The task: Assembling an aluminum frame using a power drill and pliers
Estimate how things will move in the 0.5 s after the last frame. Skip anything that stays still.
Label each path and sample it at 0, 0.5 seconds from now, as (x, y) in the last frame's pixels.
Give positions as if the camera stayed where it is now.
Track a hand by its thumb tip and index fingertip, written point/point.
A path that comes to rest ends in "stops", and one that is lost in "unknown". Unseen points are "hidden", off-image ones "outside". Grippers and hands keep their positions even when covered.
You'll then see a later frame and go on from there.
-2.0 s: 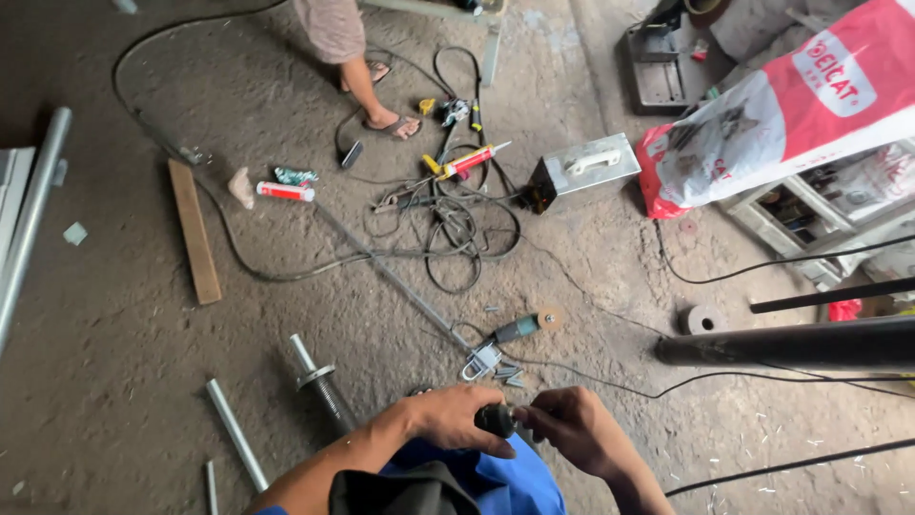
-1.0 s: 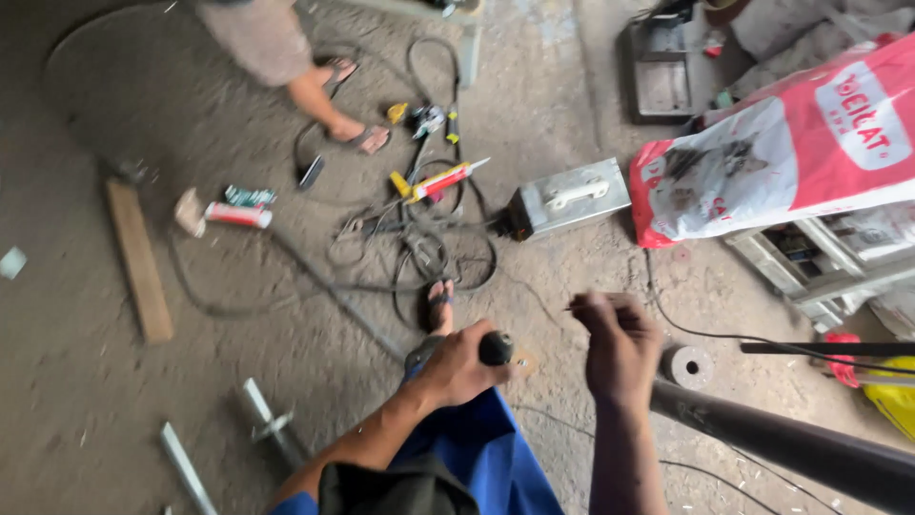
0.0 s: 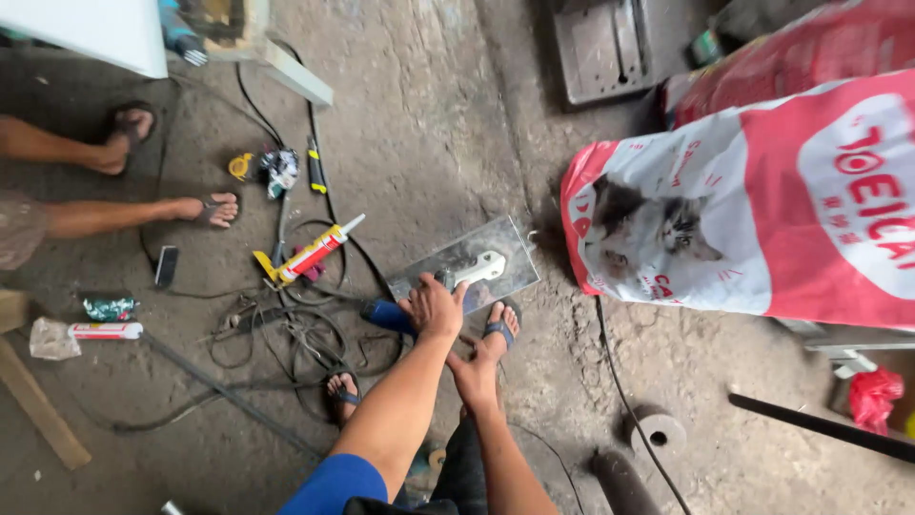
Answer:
blue cordless drill: (403, 310) (433, 244)
left hand: (464, 280)/(433, 279) (497, 233)/(473, 221)
right hand: (440, 345)/(461, 335) (474, 292)/(481, 287)

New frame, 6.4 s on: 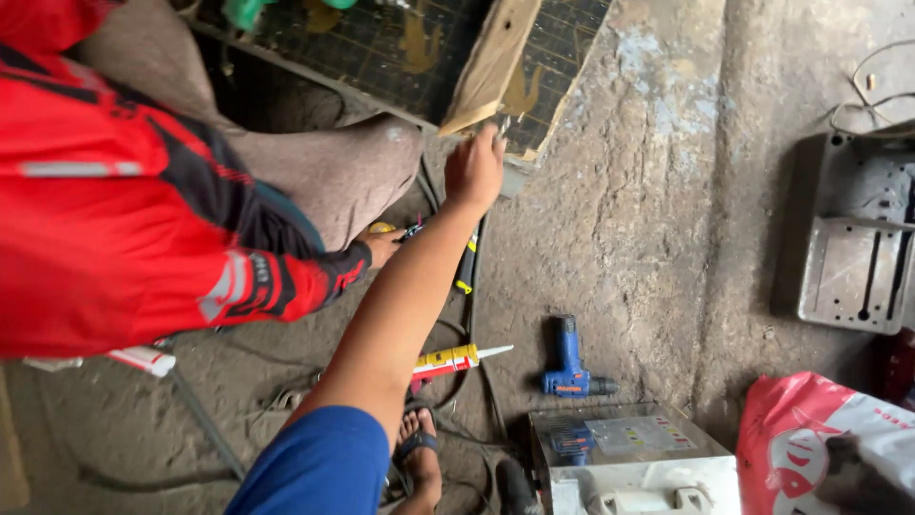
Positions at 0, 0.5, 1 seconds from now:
short metal driver bit: (503, 127) (521, 110) (870, 358)
left hand: (501, 143)/(495, 137) (509, 117)/(495, 104) outside

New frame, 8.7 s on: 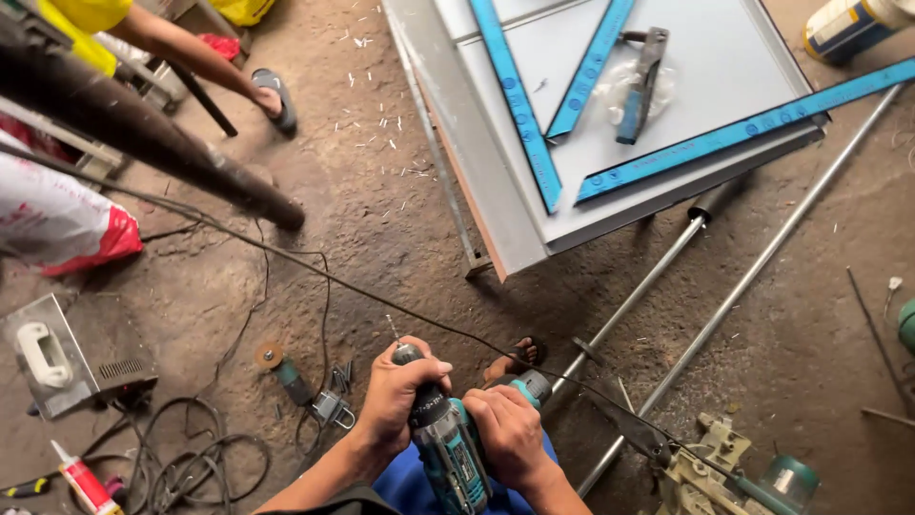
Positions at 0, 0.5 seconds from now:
teal cordless drill: (449, 443) (587, 374)
thin drill bit: (393, 329) (547, 267)
left hand: (451, 365)/(428, 362) (554, 264)/(552, 274)
right hand: (471, 409)/(466, 406) (591, 363)/(597, 339)

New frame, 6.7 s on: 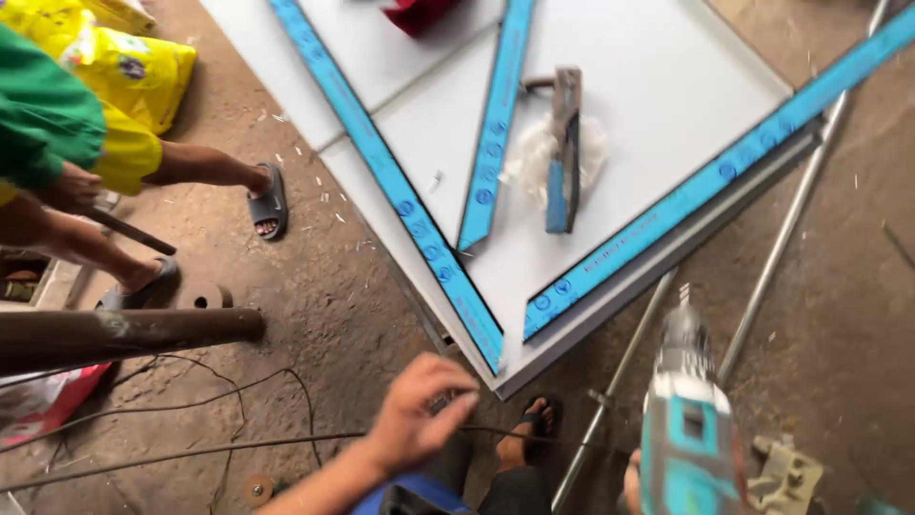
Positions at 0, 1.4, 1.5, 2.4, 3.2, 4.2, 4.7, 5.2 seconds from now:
teal cordless drill: (686, 429) (635, 66) (633, 51) stops
aluminum frame profile with blue film: (386, 175) (386, 175) (386, 175) (421, 207) (432, 212) (418, 188) (409, 173) (428, 181)
long mitered aluminum profile with blue film: (715, 179) (715, 179) (715, 179) (732, 199) (698, 204) (748, 181) stops
left hand: (475, 401)/(478, 391) (564, 205)/(546, 178) (565, 207)/(539, 179) (512, 306)/(460, 312) (513, 345)/(502, 326) (524, 350)/(495, 355) (527, 353)/(507, 359) (532, 342)/(521, 346)

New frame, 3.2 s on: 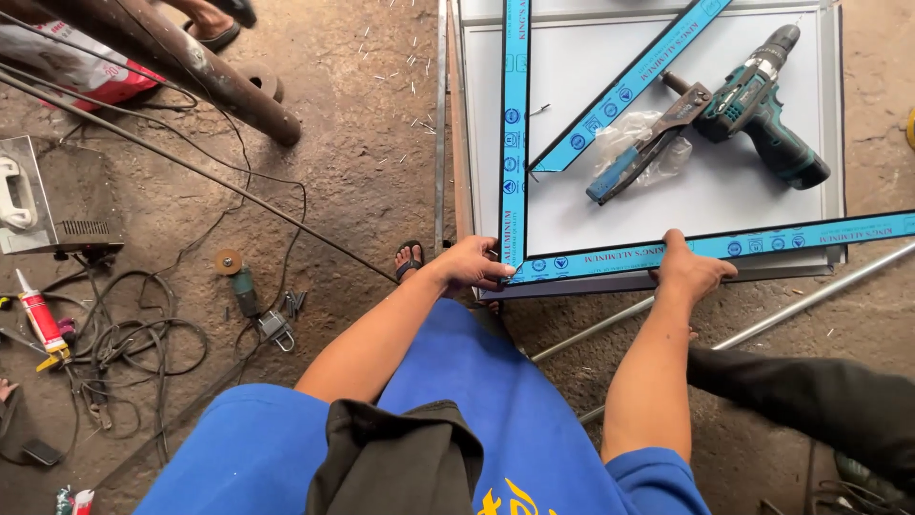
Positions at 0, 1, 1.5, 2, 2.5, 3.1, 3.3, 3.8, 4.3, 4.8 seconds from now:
blue-handled rivet pliers: (652, 143) (652, 143) (652, 143) (652, 143) (652, 143) (652, 143) (652, 143) (663, 148) (670, 336) (523, 479)
aluminum frame profile with blue film: (515, 136) (518, 110) (519, 93) (530, 109) (531, 96) (522, 40) stops
long mitered aluminum profile with blue film: (715, 248) (754, 259) (762, 259) (759, 264) (745, 259) (734, 242) (720, 254) stops
small silver rivet: (539, 110) (539, 110) (539, 110) (539, 110) (539, 110) (539, 110) (562, 127) (634, 179) (740, 256) (564, 398)
left hand: (511, 272)/(510, 255) (517, 280)/(492, 272) (517, 284)/(499, 279) (526, 278)/(515, 277) (526, 284)/(512, 284) (523, 139)/(507, 138) (546, 113)/(540, 100) (582, 73)/(581, 78) (476, 167)/(483, 164) (534, 382)/(530, 373)
right hand: (667, 242)/(720, 267) (665, 254)/(691, 289) (592, 270)/(591, 284) (579, 274)/(577, 284) (574, 276)/(575, 286) (549, 255)/(560, 263) (589, 206)/(602, 214) (629, 153)/(653, 170) (598, 394)/(638, 411) outside

